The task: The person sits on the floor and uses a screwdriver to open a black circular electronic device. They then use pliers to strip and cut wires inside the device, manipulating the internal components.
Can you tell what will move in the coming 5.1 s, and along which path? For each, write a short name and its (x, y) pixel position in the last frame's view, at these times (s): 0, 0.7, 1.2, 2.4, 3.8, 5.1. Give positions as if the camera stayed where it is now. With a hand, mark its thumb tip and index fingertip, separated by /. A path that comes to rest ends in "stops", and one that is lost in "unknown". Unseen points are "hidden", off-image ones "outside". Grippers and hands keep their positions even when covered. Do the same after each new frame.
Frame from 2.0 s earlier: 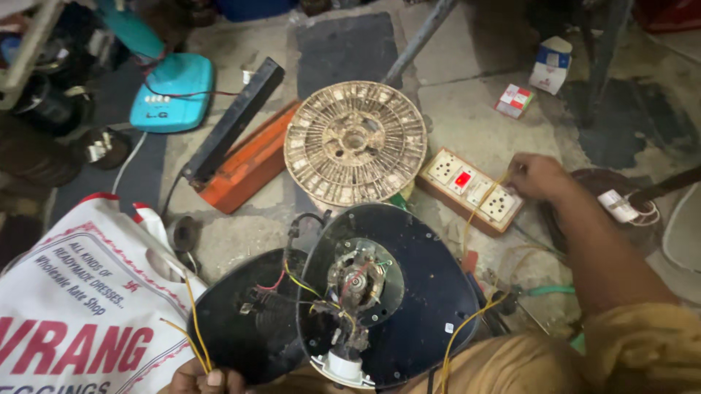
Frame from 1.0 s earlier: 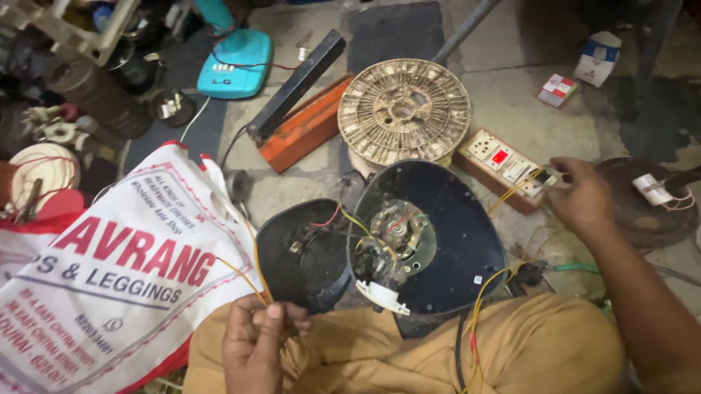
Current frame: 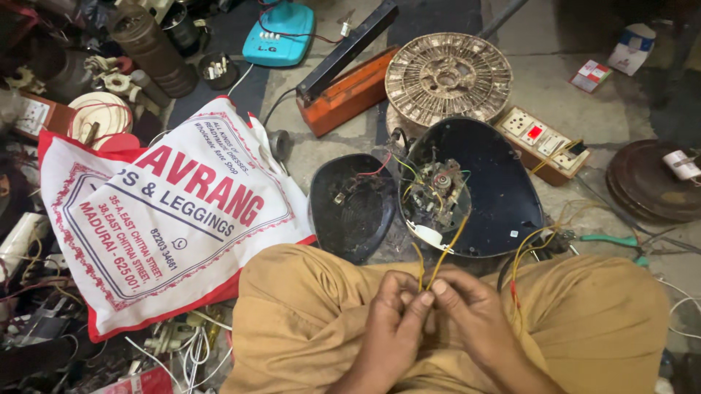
yellow test lead wires: (427, 278) (455, 284) (470, 280) (462, 276) (389, 273) hidden
black power plug: (576, 148) (576, 148) (576, 148) (576, 148) (615, 138) (597, 160)
left hand: (427, 295)/(419, 295) (358, 263)/(358, 252) (378, 268)/(376, 254) (391, 271)/(390, 261) (359, 240)/(360, 241) (337, 246)/(323, 219)
right hand: (437, 284)/(426, 281) (553, 232)/(555, 222) (559, 205)/(560, 194) (551, 206)/(552, 195) (594, 145)/(605, 131) (618, 148)/(642, 132)

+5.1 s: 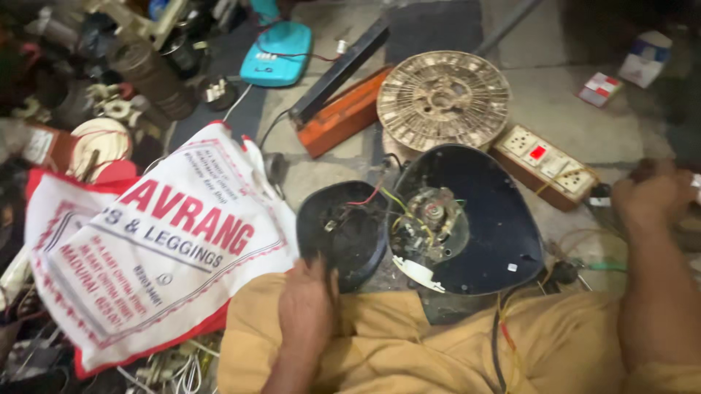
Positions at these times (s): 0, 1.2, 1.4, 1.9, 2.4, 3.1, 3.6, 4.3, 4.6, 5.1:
black plastic base cover: (342, 232) (337, 216) (336, 217) (326, 219) (332, 221) (329, 221) stops
black power plug: (601, 195) (586, 193) stops
red wire with connector: (365, 200) (388, 188) (386, 184) (404, 178) (383, 184) (382, 189) (380, 177) (364, 176) stops
left hand: (328, 280)/(315, 253) (295, 225)/(283, 206) (299, 229)/(280, 208) (301, 230)/(279, 210) (303, 233)/(282, 211) (303, 236)/(280, 211) (301, 230)/(283, 211) (295, 230)/(283, 211) stops
right hand: (624, 184)/(649, 167) (348, 192)/(349, 194) (350, 192)/(350, 194) (370, 177)/(368, 179) (334, 192)/(342, 193) (338, 194)/(344, 193) (351, 190)/(349, 193) (353, 202)/(351, 207) (363, 203)/(355, 209) (364, 198)/(355, 209)

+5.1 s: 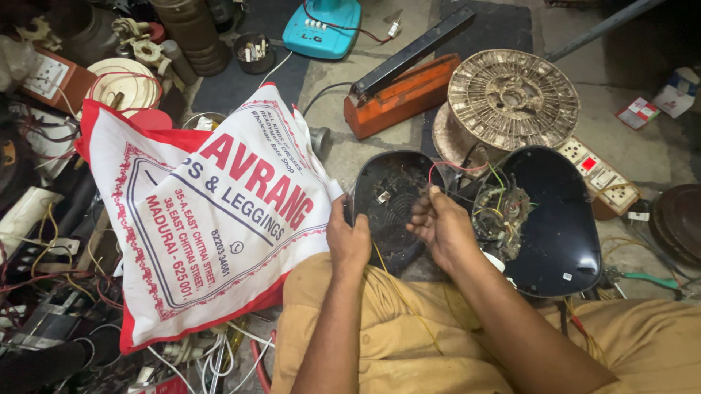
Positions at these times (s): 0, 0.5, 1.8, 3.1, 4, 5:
red wire with connector: (440, 165) (444, 165) (519, 159) (499, 192) (494, 185) (501, 179)
left hand: (360, 215)/(348, 196) (360, 214)/(348, 195) (407, 222)/(388, 195) (492, 214)/(494, 206) (488, 197)/(488, 195) (507, 186)/(510, 176)
right hand: (436, 189)/(424, 200) (430, 193)/(419, 195) (540, 166)/(535, 166) (497, 211)/(492, 205) (497, 202)/(493, 192) (500, 184)/(489, 183)

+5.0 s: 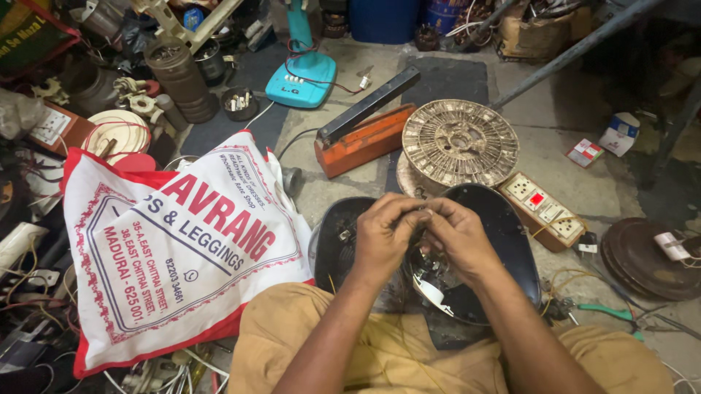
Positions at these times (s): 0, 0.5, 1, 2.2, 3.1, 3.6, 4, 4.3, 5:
red wire with connector: (423, 208) (422, 216) hidden hidden (457, 209) (464, 215) (457, 216) (461, 218) (463, 226)
left hand: (421, 213)/(423, 204) (424, 220)/(425, 217) (421, 211)/(417, 210) (435, 210)/(439, 205) (448, 217)/(452, 208) (455, 218)/(458, 209) (453, 219)/(457, 212) (453, 220)/(455, 215) (454, 227)/(460, 221)
right hand: (427, 212)/(420, 212) (430, 220)/(424, 215) (429, 221)/(421, 221) (442, 217)/(435, 210) (485, 212)/(483, 208) (470, 224)/(468, 215) (460, 221)/(458, 214) (466, 223)/(464, 218) (470, 230)/(463, 228)

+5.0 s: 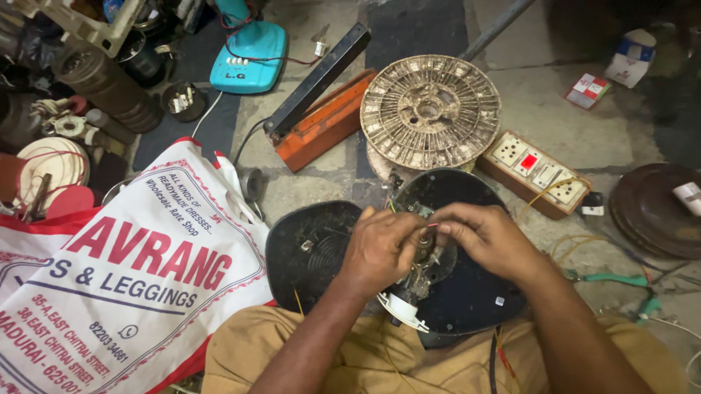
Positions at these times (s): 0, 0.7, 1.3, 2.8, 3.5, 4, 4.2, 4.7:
red wire with connector: (430, 225) (425, 221) (424, 222) (420, 222) (418, 219) (422, 212) (417, 201) (417, 201)
left hand: (417, 232)/(422, 225) (413, 231)/(419, 218) (412, 232)/(417, 222) (410, 230)/(411, 223) (405, 225)/(408, 220) (408, 230)/(404, 221) (379, 255)/(371, 233) (323, 249)/(306, 227)
right hand: (441, 228)/(434, 224) (438, 224)/(432, 220) (434, 220)/(429, 224) (434, 222)/(428, 219) (433, 218)/(420, 218) (445, 216)/(438, 214) (448, 205)/(443, 211) (394, 245)/(393, 241)

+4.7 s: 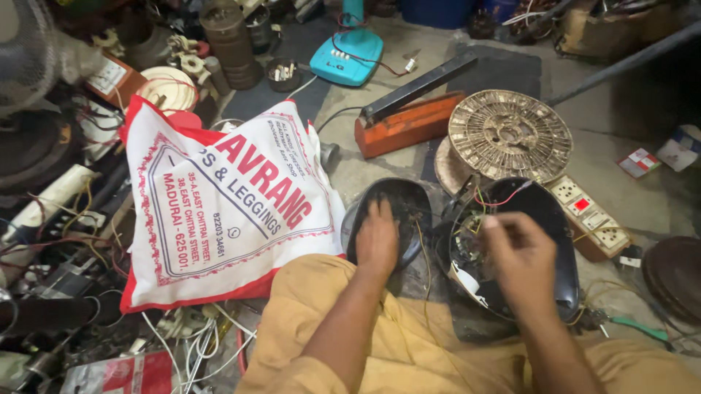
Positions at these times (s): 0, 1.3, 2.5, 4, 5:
black plastic base cover: (392, 223) (386, 201) (385, 211) (392, 218) (389, 226)
left hand: (394, 223)/(385, 201) (341, 203)/(342, 175) (352, 214)/(342, 188) (383, 208)/(358, 196) (380, 233)/(366, 199)
right hand: (488, 222)/(483, 221) (393, 195)/(395, 197) (381, 205)/(386, 200) (399, 220)/(397, 215) (396, 208)/(392, 212)

